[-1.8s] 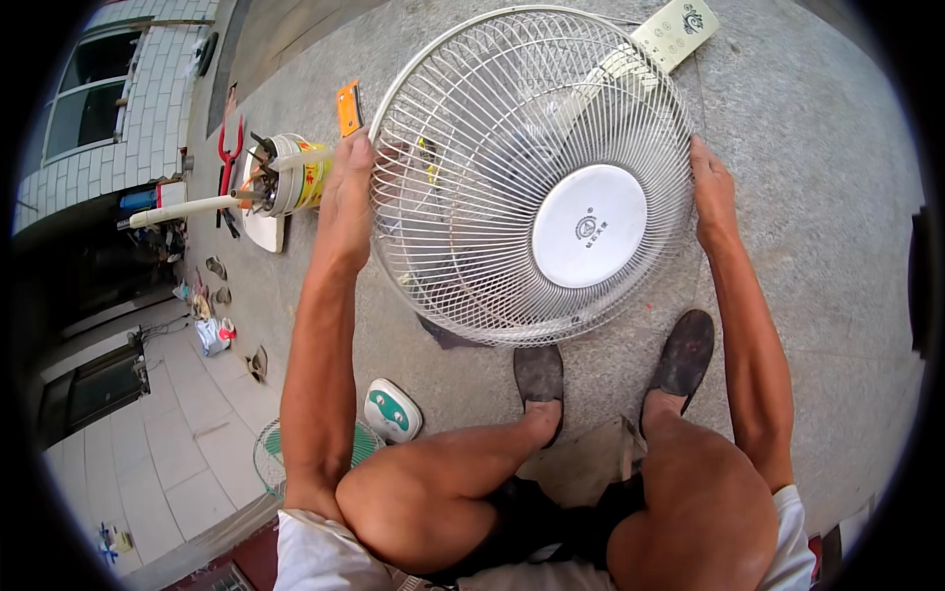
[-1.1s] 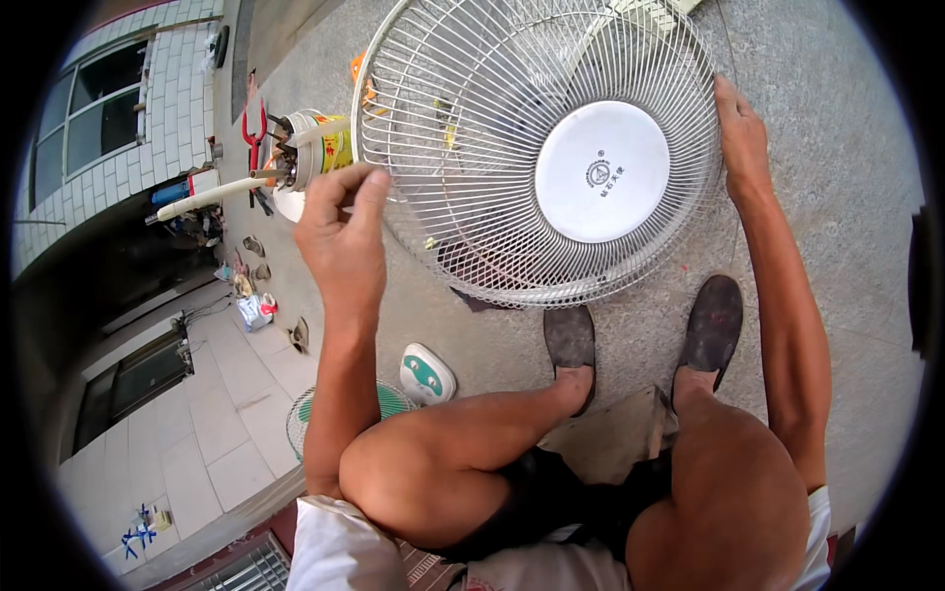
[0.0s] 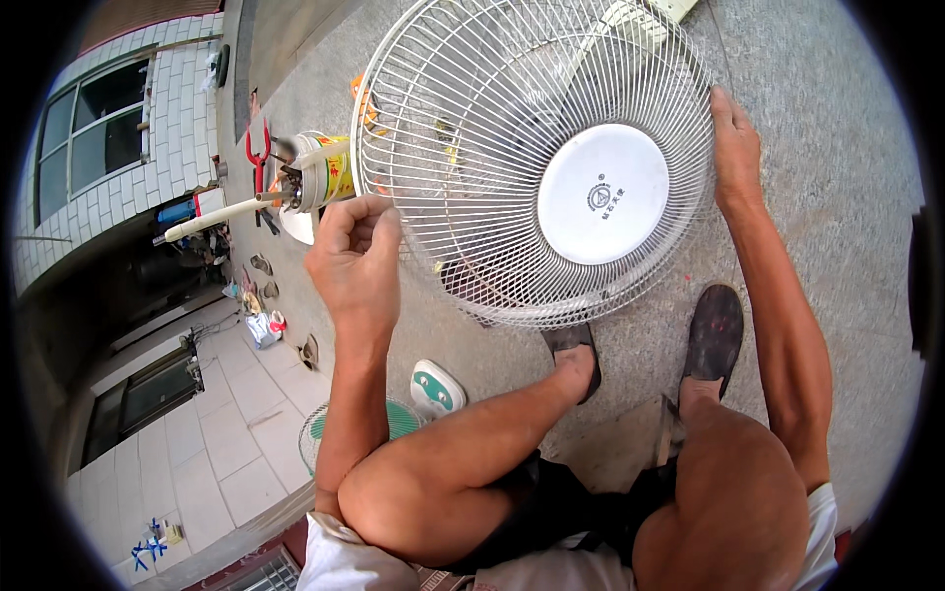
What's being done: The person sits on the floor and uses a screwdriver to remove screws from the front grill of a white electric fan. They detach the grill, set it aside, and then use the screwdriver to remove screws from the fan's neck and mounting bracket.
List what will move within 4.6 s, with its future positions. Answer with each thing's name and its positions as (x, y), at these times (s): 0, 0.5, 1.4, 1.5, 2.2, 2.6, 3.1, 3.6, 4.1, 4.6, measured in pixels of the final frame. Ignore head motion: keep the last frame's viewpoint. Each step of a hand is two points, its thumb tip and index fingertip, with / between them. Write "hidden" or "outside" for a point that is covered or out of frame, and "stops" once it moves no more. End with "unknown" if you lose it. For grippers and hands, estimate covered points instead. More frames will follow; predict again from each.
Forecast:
white electric fan: (542, 154) (539, 146) (538, 148) (537, 148) (539, 151) (539, 152) (533, 155) (529, 159) (541, 172) (524, 172)
left hand: (389, 214)/(385, 207) (393, 208)/(388, 199) (364, 200)/(356, 178) (360, 203)/(354, 183) (344, 220)/(343, 200) (340, 221)/(340, 201) (342, 227)/(340, 205) (341, 241)/(340, 217) (346, 253)/(361, 231) (452, 38)/(445, 63)
right hand: (714, 88)/(713, 87) (718, 77)/(713, 79) (722, 83)/(712, 80) (721, 86)/(713, 84) (685, 93)/(682, 91) (681, 92)/(671, 96) (668, 89)/(655, 91) (668, 93)/(654, 101) (687, 117)/(678, 125) (686, 122)/(684, 125)

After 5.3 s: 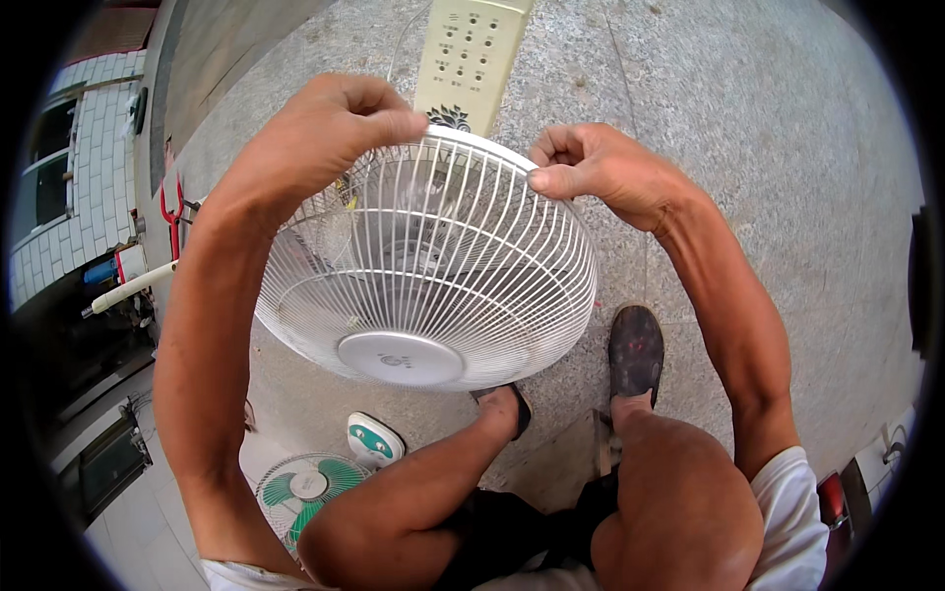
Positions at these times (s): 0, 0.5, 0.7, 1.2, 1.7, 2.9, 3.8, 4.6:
white electric fan: (428, 248) (433, 252) (431, 252) (430, 255) (427, 252) (385, 254) (394, 253) (402, 248)
left hand: (425, 120)/(400, 135) (426, 134)/(402, 142) (428, 136)/(402, 141) (424, 149)/(392, 138) (435, 145)/(398, 135) (317, 159)/(320, 152) (316, 155)/(319, 148) (323, 143)/(320, 144)
right hand: (531, 190)/(536, 182) (533, 199)/(534, 182) (530, 203)/(534, 184) (516, 197)/(533, 185) (500, 187)/(518, 163) (516, 185)/(529, 170) (473, 153)/(491, 149) (465, 136)/(500, 142)

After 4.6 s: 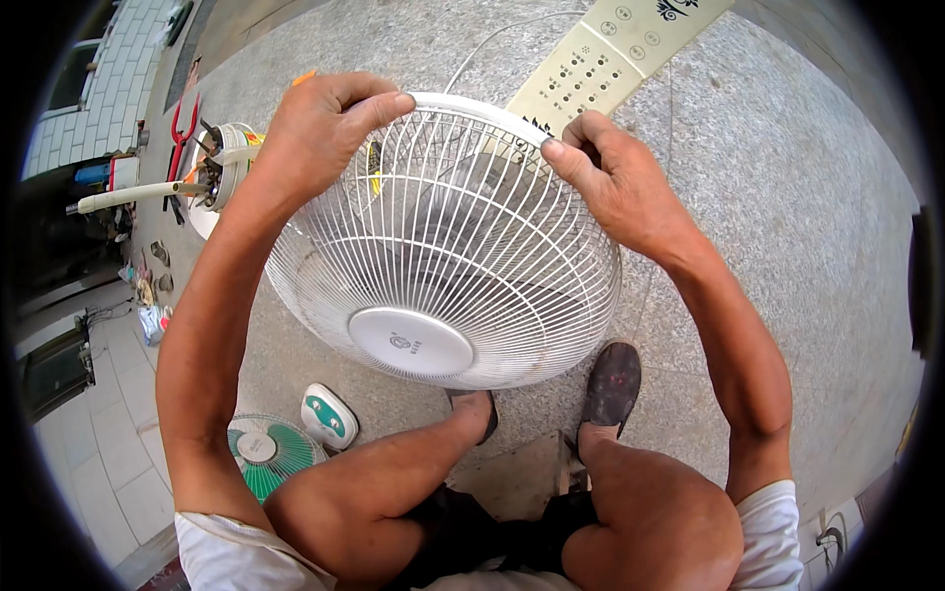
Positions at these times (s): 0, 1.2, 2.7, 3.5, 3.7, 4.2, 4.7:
white electric fan: (449, 233) (442, 229) (454, 234) (448, 240) (460, 241) (459, 247) (492, 254)
left hand: (404, 105)/(393, 105) (289, 226)/(276, 177) (255, 219)/(265, 192) (500, 154)/(497, 106) (502, 148)/(498, 110) (466, 145)/(477, 108) (435, 134)/(428, 94)
right hand: (546, 148)/(567, 163) (605, 156)/(600, 159) (588, 210)/(587, 211) (536, 193)/(546, 196) (564, 208)/(565, 201) (553, 279)/(556, 271) (595, 247)/(606, 235)

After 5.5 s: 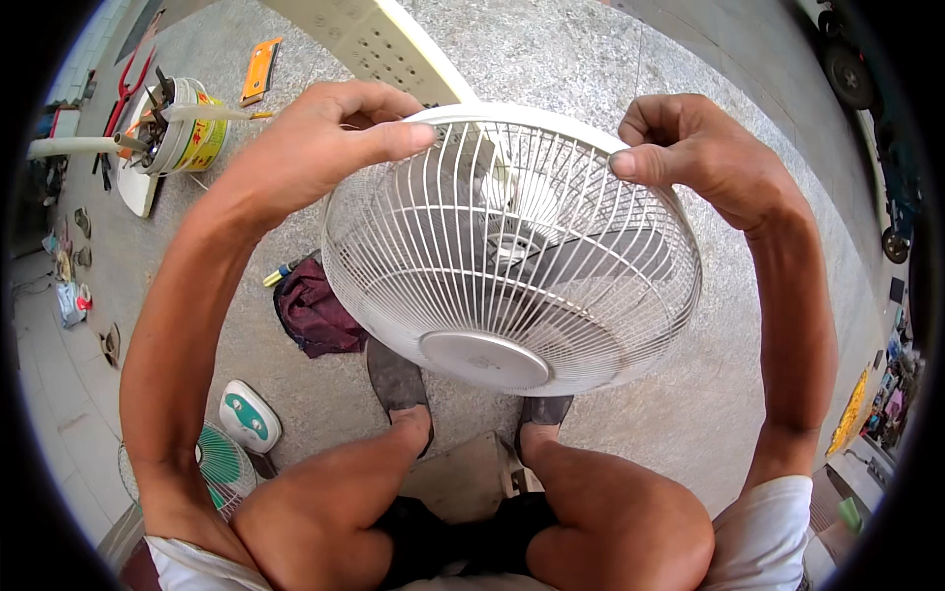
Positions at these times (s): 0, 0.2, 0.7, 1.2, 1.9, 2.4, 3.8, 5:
white electric fan: (506, 239) (489, 238) (481, 231) (488, 230) (484, 244) (470, 246) (505, 238) (522, 245)
left hand: (429, 142)/(417, 123) (450, 125)/(433, 114) (468, 130)/(462, 117) (469, 138)/(460, 121) (437, 124)/(444, 110) (440, 140)/(440, 127) (399, 112)/(409, 105) (505, 104)/(500, 93)
right hand: (614, 177)/(644, 172) (574, 168)/(612, 157) (568, 167)/(600, 158) (559, 177)/(605, 166) (541, 169)/(595, 166) (560, 176)/(601, 168) (649, 234)/(651, 216) (604, 200)/(622, 207)

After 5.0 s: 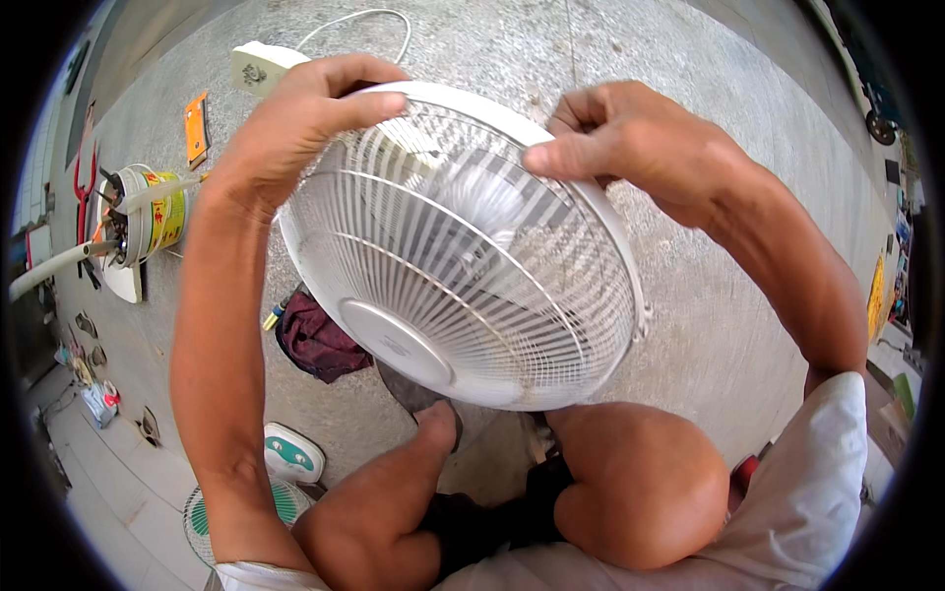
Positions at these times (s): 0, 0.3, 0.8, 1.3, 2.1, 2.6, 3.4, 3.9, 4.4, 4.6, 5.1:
white electric fan: (461, 241) (438, 232) (429, 231) (441, 187) (445, 174) (489, 167) (507, 154) (506, 154) (505, 155) (502, 156) (493, 176)
left hand: (400, 103)/(402, 88) (335, 78)/(351, 69) (314, 67)/(332, 63) (265, 79)/(285, 82) (238, 104)/(271, 104) (288, 151)/(308, 149) (375, 126)/(361, 102) (402, 79)/(421, 71) (402, 78)/(416, 77) (273, 145)/(291, 138) (316, 323)/(311, 319)
right hand: (524, 175)/(560, 168) (596, 174)/(593, 165) (578, 342)/(588, 263) (628, 188)/(622, 160) (617, 262)/(632, 210) (681, 170)/(689, 148) (461, 194)/(425, 71) (443, 194)/(420, 84) (439, 179)/(420, 74) (452, 159)/(431, 61) (447, 143)/(398, 83)

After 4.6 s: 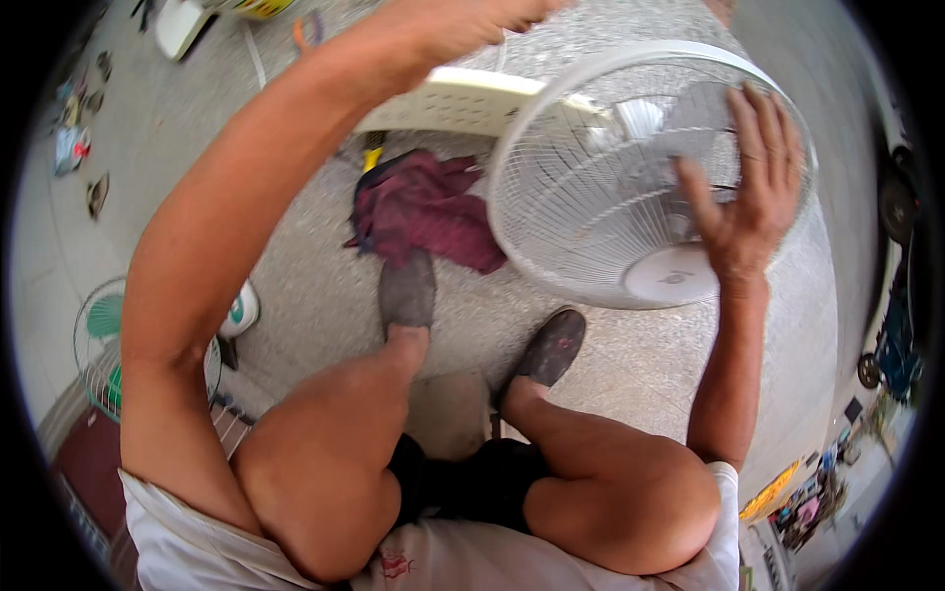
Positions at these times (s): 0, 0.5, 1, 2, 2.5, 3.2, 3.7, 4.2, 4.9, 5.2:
white electric fan: (642, 170) (625, 177) (622, 172) (631, 168) stops
yellow and blue screwdriver handle: (314, 147) (314, 147) (335, 163) (407, 222) (499, 303) (519, 279) (476, 282) (462, 291) (476, 293) (477, 292)
metal screwdriver shaft with dark collar: (345, 144) (345, 144) (346, 148) (348, 161) (490, 237) (579, 277) (645, 267) (535, 300) (563, 302) (549, 299)
left hand: (548, 6)/(537, 14) (353, 185)/(348, 178) (328, 172)/(328, 164) (337, 154)/(354, 152) (493, 242)/(515, 238) (545, 301)/(536, 309) (482, 303)/(504, 295) (476, 317)/(486, 283) (494, 318)/(505, 287) (498, 315)/(507, 282)
right hand: (670, 152)/(722, 89) (674, 138)/(696, 78) (666, 124)/(674, 70) (597, 193)/(608, 144) (496, 283)/(490, 291) (588, 256)/(568, 268) (678, 229)/(643, 238) (554, 313)/(546, 287) (586, 320)/(586, 285) (577, 307)/(570, 288)

